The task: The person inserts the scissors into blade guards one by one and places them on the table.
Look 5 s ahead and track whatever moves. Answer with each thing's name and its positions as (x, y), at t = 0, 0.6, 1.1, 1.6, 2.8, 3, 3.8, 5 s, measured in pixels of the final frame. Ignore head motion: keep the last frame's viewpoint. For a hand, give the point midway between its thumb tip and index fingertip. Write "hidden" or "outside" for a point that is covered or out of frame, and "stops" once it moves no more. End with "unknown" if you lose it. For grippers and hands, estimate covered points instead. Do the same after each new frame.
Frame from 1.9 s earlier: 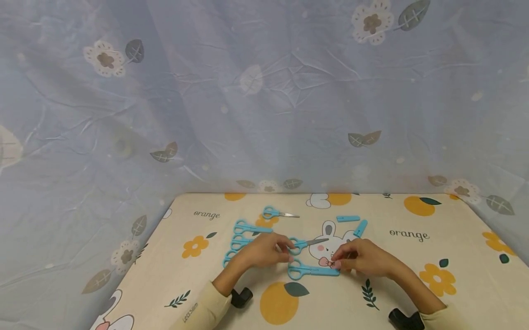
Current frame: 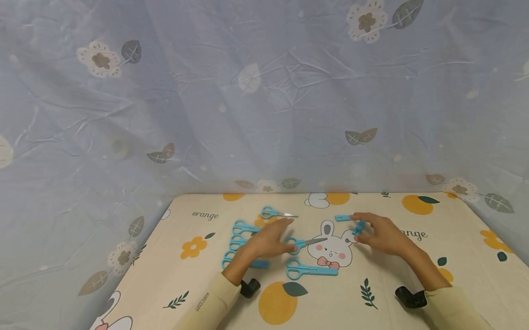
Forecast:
blue-handled scissors: (306, 243) (306, 243) (306, 243) (306, 243) (305, 243) (305, 242) (305, 241) (300, 226)
blue blade guard: (360, 227) (360, 227) (358, 227) (358, 229) (357, 234) (357, 236) (351, 233) (344, 230)
left hand: (294, 232) (297, 229) (297, 230) (298, 233) (296, 244) (295, 245) (296, 239) (294, 223)

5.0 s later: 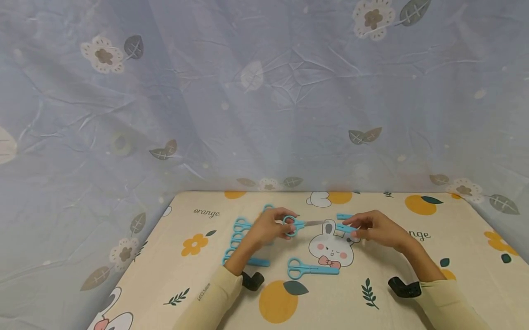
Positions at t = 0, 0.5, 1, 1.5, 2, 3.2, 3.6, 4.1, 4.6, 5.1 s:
blue-handled scissors: (302, 225) (302, 226) (303, 226) (303, 227) (304, 228) (308, 228) stops
blue blade guard: (346, 229) (345, 229) (343, 229) (342, 230) (337, 232) (334, 232) stops
left hand: (296, 222) (295, 223) (296, 223) (297, 225) (298, 226) (303, 224) stops
right hand: (345, 229) (344, 229) (343, 229) (342, 230) (339, 232) (334, 231) stops

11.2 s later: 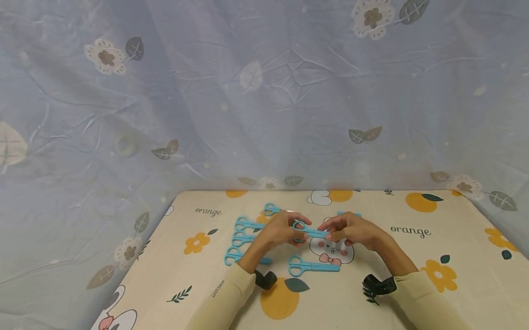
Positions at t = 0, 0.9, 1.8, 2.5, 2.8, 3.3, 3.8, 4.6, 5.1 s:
blue-handled scissors: (310, 232) (309, 239) (307, 242) stops
blue blade guard: (321, 235) (321, 240) (322, 244) stops
left hand: (308, 231) (302, 235) (297, 239) (294, 237) (293, 235) (288, 229) (282, 223) (277, 218) (274, 213)
right hand: (321, 234) (323, 239) (326, 244) (325, 244) (326, 243) (329, 240) (338, 233) (347, 224) (349, 219)

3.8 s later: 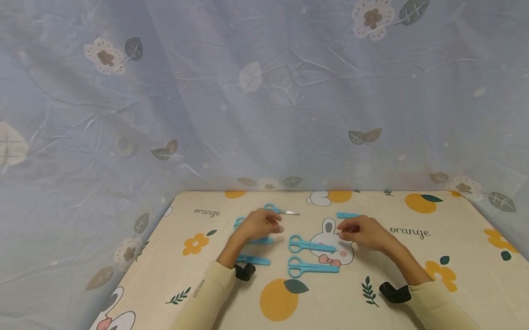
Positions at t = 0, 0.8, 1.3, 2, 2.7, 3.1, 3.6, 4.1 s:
left hand: (281, 224) (276, 219) (273, 213) (272, 205) (275, 203) (274, 204) (273, 207) (273, 210)
right hand: (337, 234) (346, 225) (348, 220) (346, 216) (344, 215) (343, 216) stops

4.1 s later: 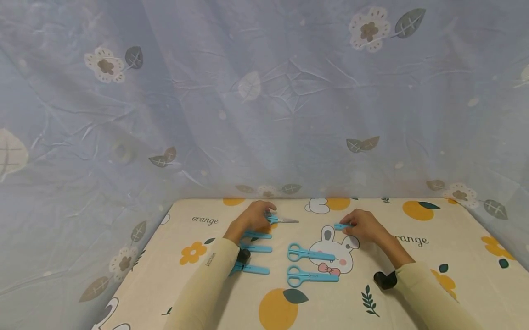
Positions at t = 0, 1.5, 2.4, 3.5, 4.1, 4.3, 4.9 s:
blue-handled scissors: (279, 220) (279, 219) (282, 219) (288, 227) stops
blue blade guard: (343, 226) (343, 227) (339, 230) (333, 233) (331, 234) (328, 234) (326, 236)
left hand: (272, 218) (277, 216) (277, 215) (283, 224) stops
right hand: (341, 227) (341, 229) (338, 230) (332, 232) (327, 233) (325, 233) (323, 235)

